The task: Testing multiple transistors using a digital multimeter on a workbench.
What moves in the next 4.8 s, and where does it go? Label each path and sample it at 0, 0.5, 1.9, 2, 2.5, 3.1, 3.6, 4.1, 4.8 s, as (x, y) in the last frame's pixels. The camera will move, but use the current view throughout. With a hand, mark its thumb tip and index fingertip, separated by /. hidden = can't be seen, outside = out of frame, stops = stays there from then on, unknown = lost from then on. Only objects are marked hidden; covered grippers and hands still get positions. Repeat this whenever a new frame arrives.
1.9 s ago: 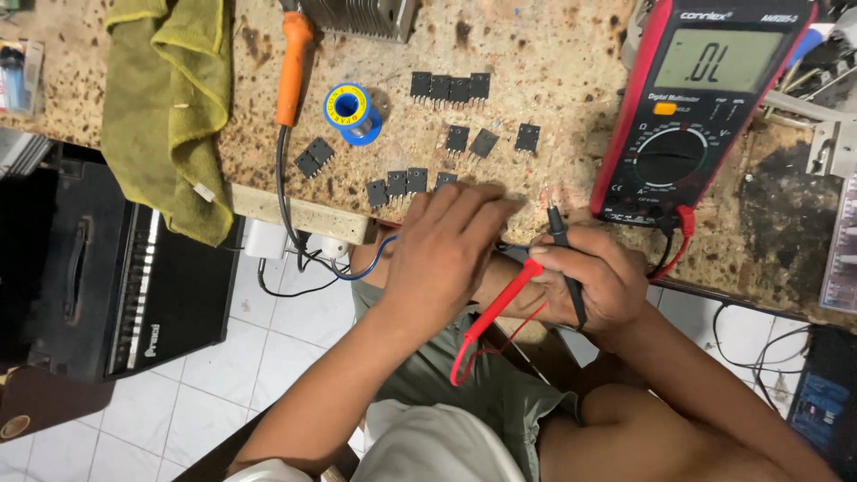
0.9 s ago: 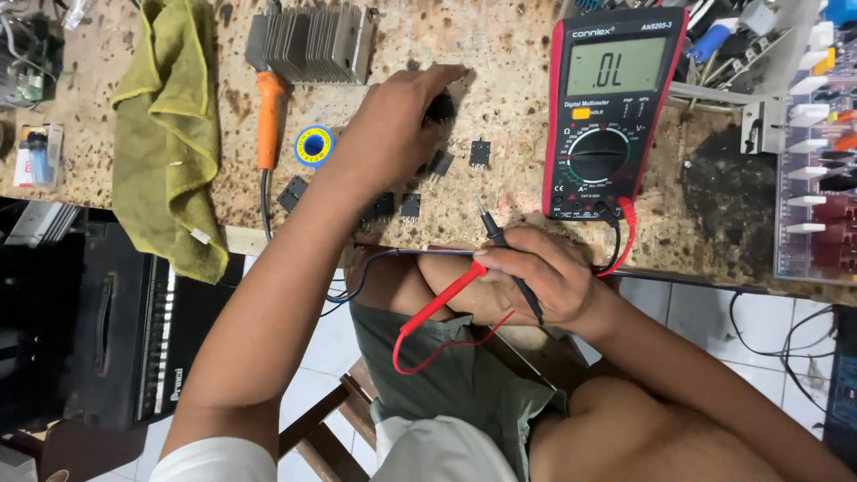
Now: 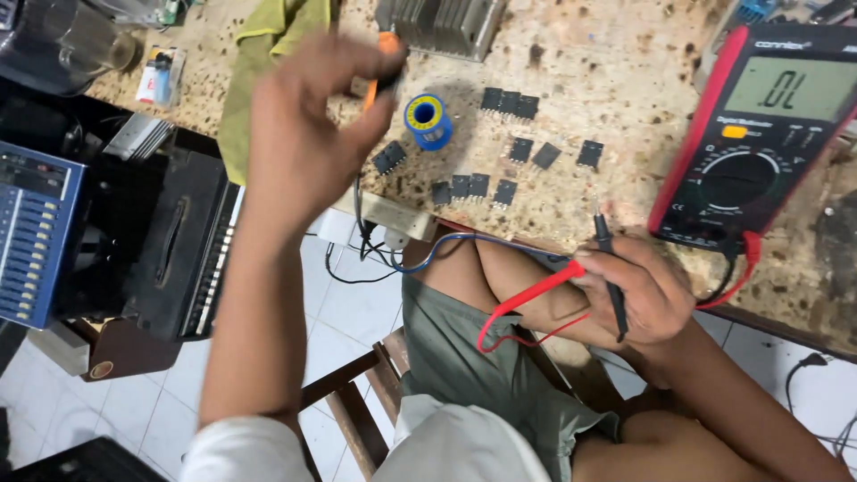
red multimeter probe: (541, 288) (541, 287) (533, 287) (533, 288) (528, 285) (540, 293) (440, 273) (422, 255) (437, 254)
black multimeter probe: (611, 274) (607, 273) (603, 274) (603, 275) (598, 274) (611, 272) (571, 247) (522, 204) (546, 200)
pair of black transistors: (388, 80) (383, 148) (374, 146) (373, 146) (366, 146) (359, 145) stops
left hand: (390, 98)/(399, 66) (392, 176)/(403, 148) (365, 161)/(384, 130) (370, 164)/(392, 135) (392, 173)/(394, 150) (523, 243)/(527, 198) (449, 276)/(470, 253) (432, 250)/(444, 234) (452, 250)/(468, 234)
right hand: (582, 266)/(588, 257) (585, 274)/(585, 255) (582, 281)/(580, 258) (579, 281)/(579, 260) (581, 274)/(577, 261) (588, 274)/(589, 257) (536, 248)/(536, 230) (506, 208)/(507, 200) (522, 205)/(535, 191)

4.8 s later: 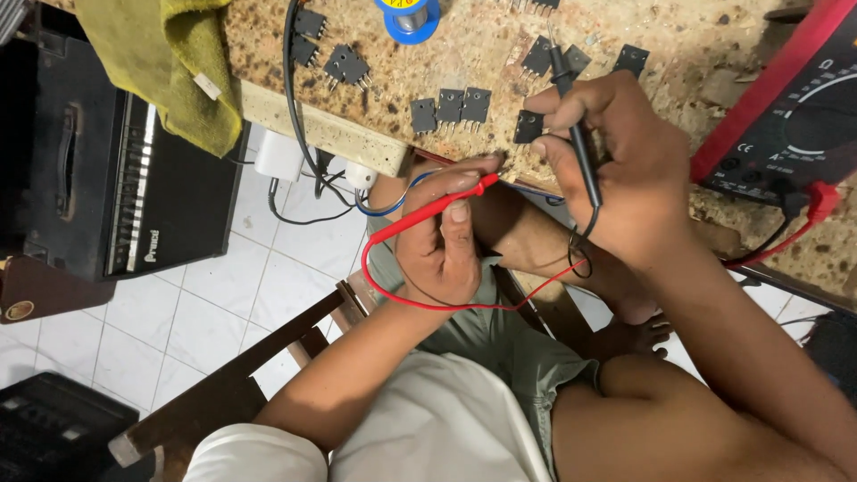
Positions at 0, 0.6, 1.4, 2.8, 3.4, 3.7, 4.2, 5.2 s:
red multimeter probe: (431, 209) (431, 206) (452, 196) (446, 182) (450, 179) stops
black multimeter probe: (577, 131) (575, 131) (614, 199) (624, 189) stops
left hand: (453, 204)/(474, 180) (456, 199)/(473, 178) (489, 172)/(486, 170) (488, 165)/(489, 162) (493, 161)/(496, 156) (491, 158)/(496, 154) (491, 158)/(495, 157) (495, 160)/(504, 159)
right hand: (542, 137)/(564, 118) (549, 133)/(561, 116) (570, 172)/(567, 159) (578, 164)/(575, 157) (583, 160)/(576, 156) (570, 162)/(576, 152) (580, 162)/(574, 152) (584, 172)/(571, 155)

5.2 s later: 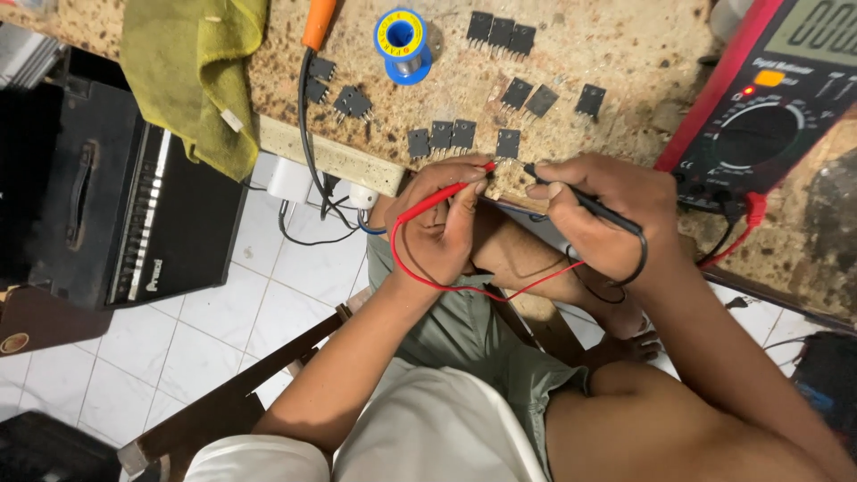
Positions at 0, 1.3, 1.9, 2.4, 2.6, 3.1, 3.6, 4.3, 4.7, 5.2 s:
red multimeter probe: (443, 195) (632, 212) (660, 203) (662, 196) (641, 204) (607, 213) (609, 225) (616, 271) (626, 267) (637, 256)
black multimeter probe: (587, 201) (631, 193) (636, 200) (625, 205) (621, 211) (601, 182) (606, 193) (603, 214) (602, 211) (600, 207)
black three-legged transistor: (508, 142) (506, 141) (161, 119) hidden hidden hidden hidden hidden hidden hidden
black three-legged transistor: (463, 133) (463, 133) (463, 133) (463, 133) (463, 133) (463, 133) (469, 137) (518, 163) stops
left hand: (477, 177)/(484, 176) (477, 143)/(472, 117) (153, 150)/(148, 142) (315, 198)/(313, 198) (295, 173)/(299, 164) (145, 170)/(145, 157) (457, 153)/(450, 112) (514, 184)/(516, 135) (521, 190)/(519, 137) (515, 187)/(523, 144)
right hand: (554, 189)/(543, 175) (581, 173)/(595, 168) (597, 158)/(608, 164) (581, 177)/(602, 171) (579, 175)/(591, 177) (573, 154)/(569, 170) (574, 188)/(579, 167) (563, 210)/(572, 194) (564, 213)/(570, 193) (558, 204)/(569, 185)

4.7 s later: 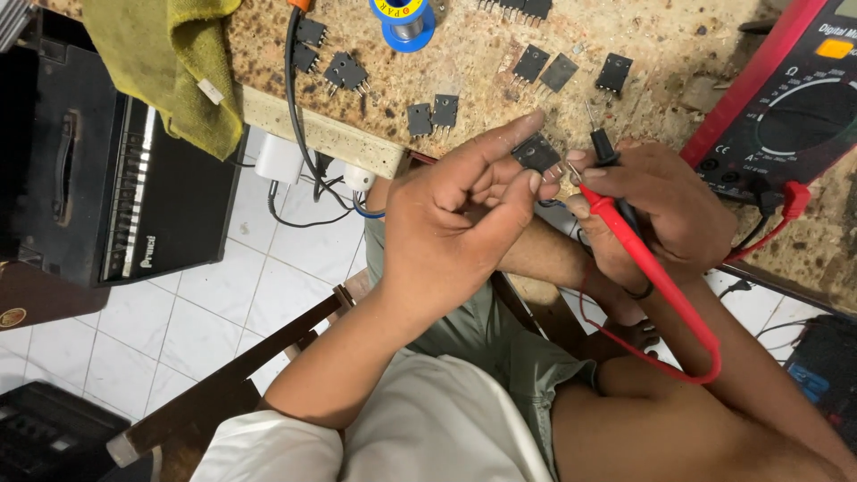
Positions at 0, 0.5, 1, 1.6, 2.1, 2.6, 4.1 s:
red multimeter probe: (645, 264) (659, 253) (671, 224) (452, 244) (425, 191) (431, 185) (431, 175)
black multimeter probe: (621, 201) (620, 196) (628, 207) (576, 225) (594, 209) (593, 199) (601, 195)
black three-legged transistor: (536, 153) (531, 153) (521, 140) (511, 128) stops
left hand: (535, 179)/(534, 117) (528, 175)/(539, 126) (521, 119)/(513, 87) (456, 259)/(472, 237) (432, 193)/(425, 196) (458, 179)/(435, 184) (459, 165)/(435, 167)
right hand: (578, 201)/(588, 180) (572, 192)/(587, 171) (591, 195)/(594, 172) (547, 203)/(528, 188) (547, 183)/(538, 169) (557, 180)/(544, 164) (561, 169)/(545, 156)

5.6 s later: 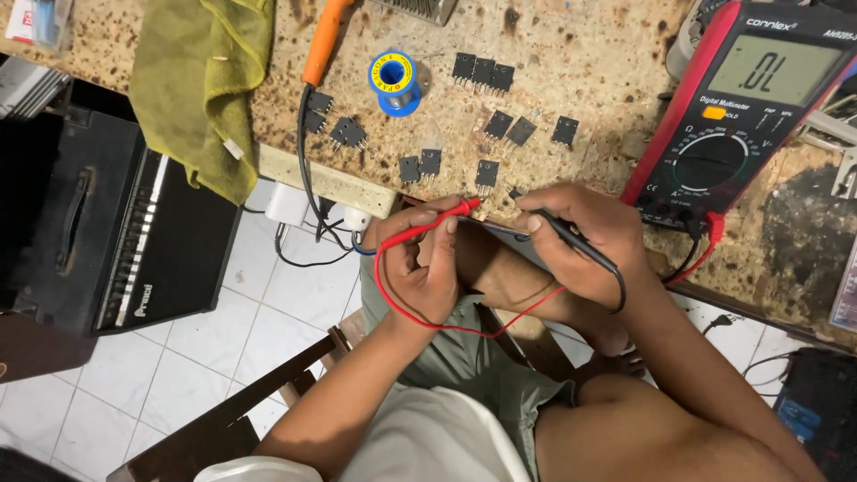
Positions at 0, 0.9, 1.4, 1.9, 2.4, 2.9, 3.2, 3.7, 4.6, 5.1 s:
red multimeter probe: (430, 222) (425, 215) (429, 210) (423, 209) (427, 212) (427, 221) (429, 223) (424, 215) (410, 206) (411, 207)
black multimeter probe: (565, 233) (560, 229) (560, 231) (558, 225) (531, 185) (527, 199) (525, 199) (526, 196) (546, 250) (544, 244)
left hand: (448, 214)/(430, 215) (449, 203)/(431, 206) (447, 200)/(430, 202) (445, 195)/(427, 197) (444, 210)/(430, 212) (444, 218)/(430, 223) (449, 221)/(431, 223) (439, 216)/(423, 214) (424, 205)/(408, 205) (427, 205)/(409, 203)
right hand: (538, 211)/(524, 196) (529, 209)/(516, 197) (521, 212)/(513, 209) (522, 211)/(517, 199) (505, 188)/(520, 168) (495, 192)/(502, 212) (493, 191)/(505, 213) (495, 192)/(503, 213) (519, 234)/(513, 226) (527, 230)/(513, 225)

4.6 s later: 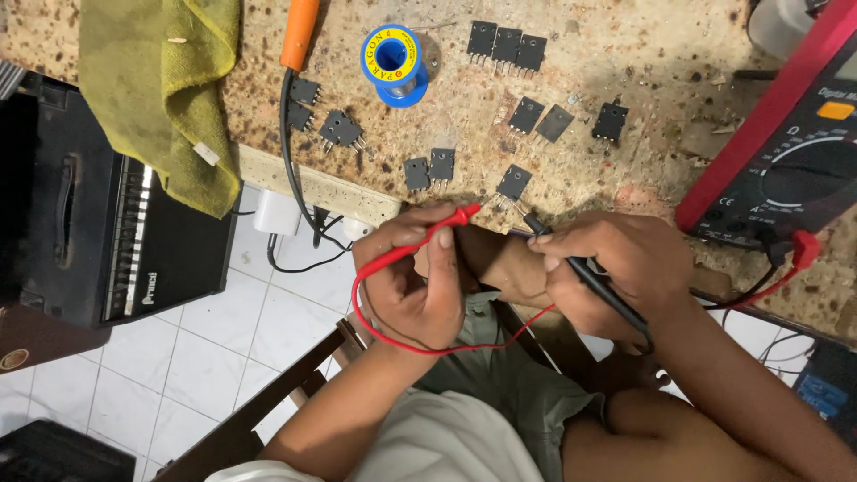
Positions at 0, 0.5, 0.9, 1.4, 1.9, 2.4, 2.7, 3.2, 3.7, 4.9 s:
red multimeter probe: (420, 238) (421, 239) (423, 237) (425, 237) (427, 235) (426, 239) (428, 237) (428, 236) (430, 238) (423, 262)
black multimeter probe: (584, 273) (581, 266) (583, 264) (587, 266) (588, 265) (600, 265) (598, 264) (600, 265) (600, 265) (563, 224)
left hand: (437, 235)/(418, 237) (441, 234)/(420, 235) (443, 231)/(422, 232) (462, 220)/(439, 227) (460, 218)/(437, 226) (458, 221)/(438, 228) (457, 222)/(438, 229) (460, 222)/(439, 230) (463, 222)/(440, 230) (444, 249)/(422, 259)
right hand: (551, 251)/(543, 243) (561, 248)/(543, 241) (564, 242)/(543, 243) (552, 241)/(543, 236) (555, 243)/(548, 246) (565, 246)/(551, 237) (564, 240)/(552, 237) (556, 241)/(556, 234) (556, 244)/(558, 238) (515, 226)/(534, 200)

